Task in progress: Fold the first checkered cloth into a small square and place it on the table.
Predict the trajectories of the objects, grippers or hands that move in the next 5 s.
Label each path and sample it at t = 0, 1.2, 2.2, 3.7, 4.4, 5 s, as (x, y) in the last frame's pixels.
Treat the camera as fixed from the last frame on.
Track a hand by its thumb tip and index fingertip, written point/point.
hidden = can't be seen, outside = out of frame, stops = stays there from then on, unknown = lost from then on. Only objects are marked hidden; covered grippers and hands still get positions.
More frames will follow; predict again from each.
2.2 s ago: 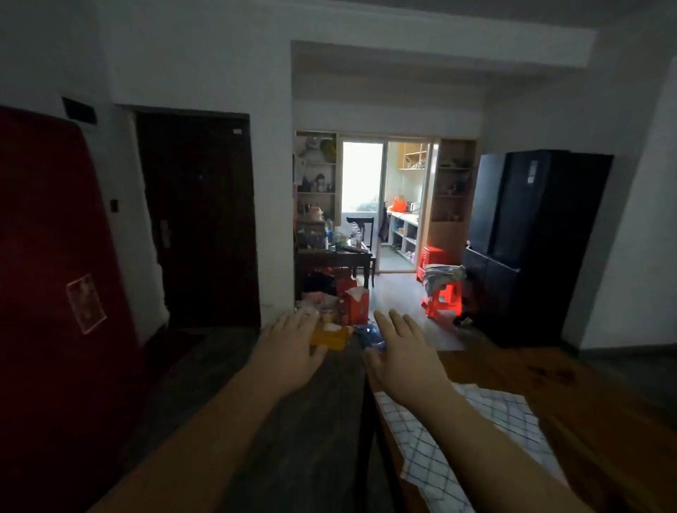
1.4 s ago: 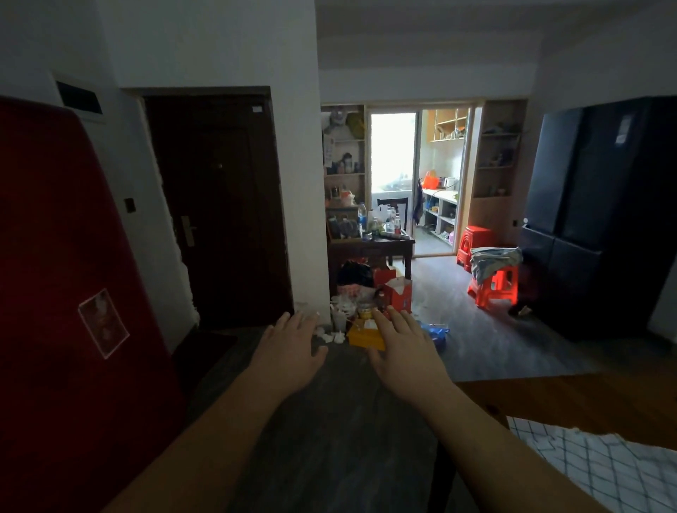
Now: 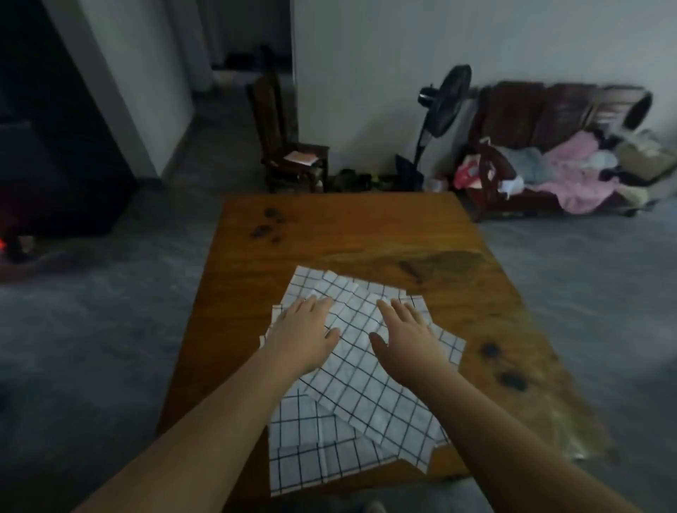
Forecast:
white checkered cloth: (372, 370) (369, 377) (361, 367) (359, 353) stops
left hand: (338, 324)/(327, 289) (321, 415)/(323, 387) (307, 386)/(316, 377) (339, 422)/(337, 388) (332, 396)/(337, 372) (362, 386)/(360, 362)
right hand: (370, 329)/(382, 295) (370, 455)/(361, 426) (439, 391)/(436, 390) (368, 422)/(366, 392) (418, 375)/(415, 361) (416, 350)/(423, 349)

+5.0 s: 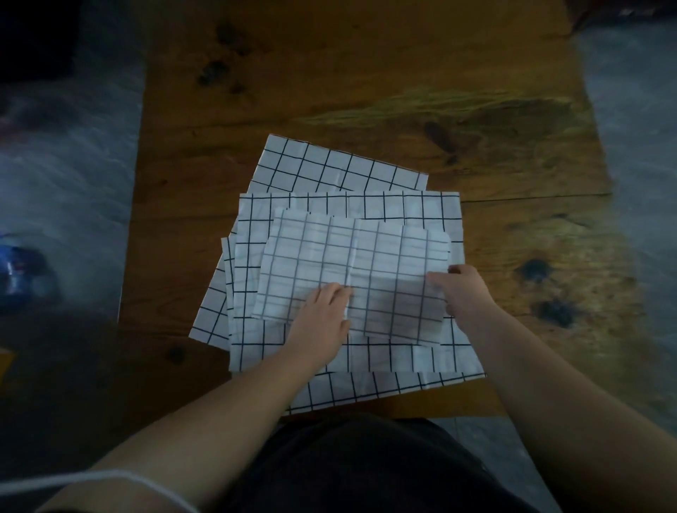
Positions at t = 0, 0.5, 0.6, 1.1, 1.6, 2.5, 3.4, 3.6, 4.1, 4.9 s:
white checkered cloth: (353, 275) (355, 276) (351, 276) (367, 282) (322, 275) (319, 287) (345, 287) stops
left hand: (347, 317)/(349, 286) (341, 296)/(346, 262) (343, 295)/(350, 262) (367, 310)/(366, 270) (287, 309)/(286, 266) (305, 333)/(313, 303) (321, 340)/(333, 307) (331, 364)/(336, 323) (338, 364)/(338, 324) (343, 364)/(335, 323)
right hand: (427, 274)/(438, 270) (436, 255)/(441, 264) (431, 259)/(436, 274) (428, 262)/(432, 258) (339, 277)/(330, 273) (358, 252)/(364, 242) (382, 320)/(377, 336) (392, 333)/(383, 349) (346, 363)/(347, 324) (345, 363)/(344, 325)

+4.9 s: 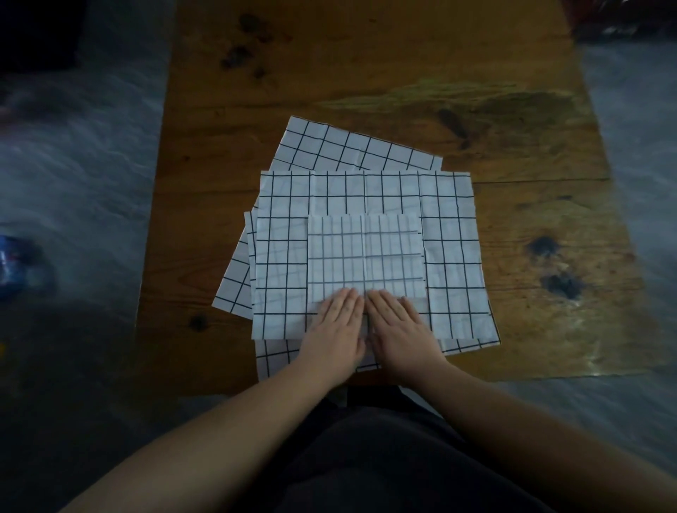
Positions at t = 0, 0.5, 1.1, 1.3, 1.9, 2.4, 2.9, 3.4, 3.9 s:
white checkered cloth: (366, 257) (365, 257) (368, 254) (370, 257) (357, 285) (337, 284) stops
left hand: (366, 330)/(358, 290) (329, 326)/(325, 289) (353, 306)/(362, 274) (351, 306)/(360, 275) (347, 328)/(339, 301) (298, 286)/(293, 274) (322, 335)/(328, 296) (320, 348)/(316, 310) (349, 344)/(341, 302)
right hand: (368, 327)/(367, 293) (412, 316)/(409, 289) (412, 253)/(419, 248) (406, 260)/(415, 262) (365, 307)/(361, 314) (365, 307)/(353, 291) (351, 343)/(340, 303) (367, 338)/(368, 302) (351, 346)/(348, 306)

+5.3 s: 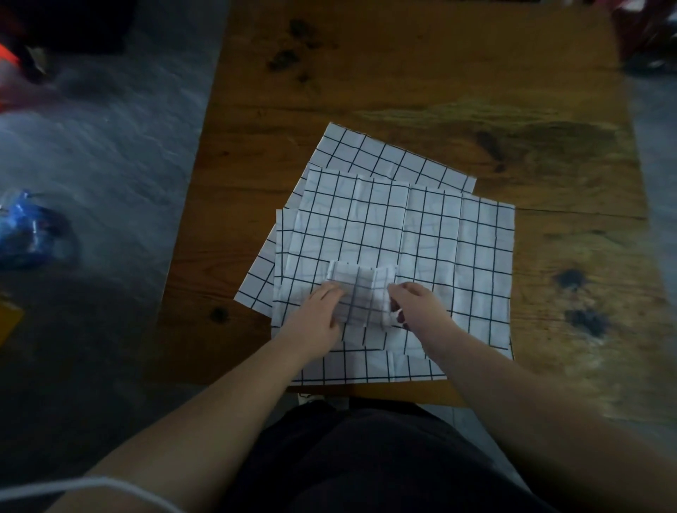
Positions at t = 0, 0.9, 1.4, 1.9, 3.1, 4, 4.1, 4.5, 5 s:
white checkered cloth: (361, 294) (347, 295) (366, 292) (366, 290) (363, 290) (357, 296) (353, 295) (327, 319) (223, 365)
left hand: (336, 317)/(348, 287) (328, 307)/(325, 286) (337, 305)/(344, 278) (366, 348)/(360, 305) (351, 313)/(356, 287) (334, 298)/(332, 274) (328, 295)/(321, 276) (302, 318)/(315, 319) (174, 372)/(192, 359)
right hand: (390, 285)/(386, 300) (366, 272)/(363, 262) (395, 295)/(401, 297) (369, 347)/(368, 309) (380, 291)/(372, 279) (369, 289)/(367, 289) (365, 289)/(368, 290) (341, 320)/(341, 319) (261, 358)/(261, 368)

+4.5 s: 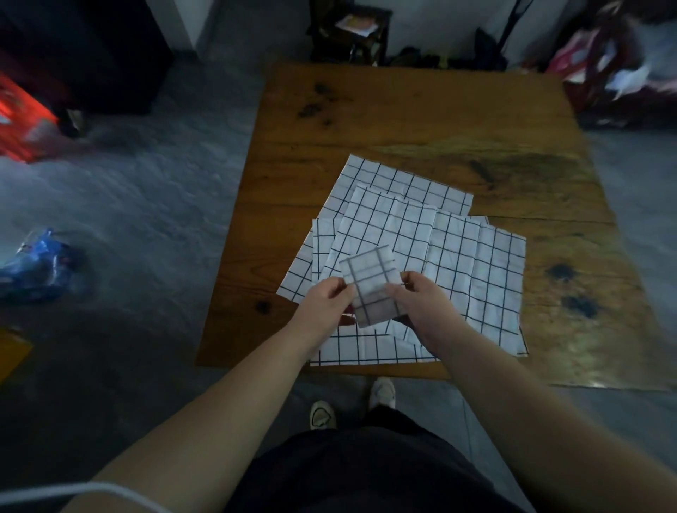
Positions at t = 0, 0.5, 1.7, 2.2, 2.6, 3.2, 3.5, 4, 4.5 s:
white checkered cloth: (372, 286) (308, 301) outside outside outside outside outside outside outside
left hand: (353, 284)/(362, 287) (275, 299)/(286, 292) outside outside outside outside outside outside outside
right hand: (385, 285)/(383, 286) (336, 295)/(335, 304) outside outside outside outside outside outside outside

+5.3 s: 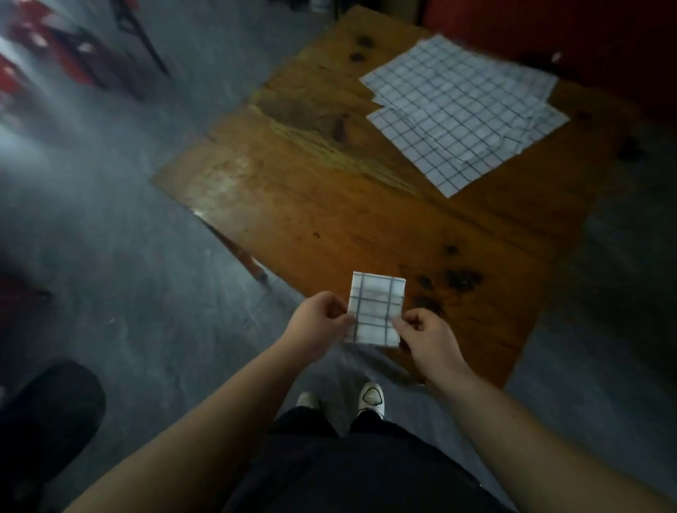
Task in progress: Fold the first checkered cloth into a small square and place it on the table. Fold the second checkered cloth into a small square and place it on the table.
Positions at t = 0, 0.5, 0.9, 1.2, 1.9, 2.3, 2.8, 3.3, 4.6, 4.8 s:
white checkered cloth: (376, 309) (393, 305) (393, 307) (404, 316) hidden hidden hidden hidden hidden hidden
left hand: (353, 313)/(349, 313) (378, 303)/(373, 302) (368, 301)/(373, 301) (430, 302)/(444, 297) outside outside outside outside outside outside
right hand: (393, 314)/(393, 320) (409, 322)/(411, 324) (412, 326)/(406, 330) (475, 345)/(485, 334) outside outside outside outside outside outside

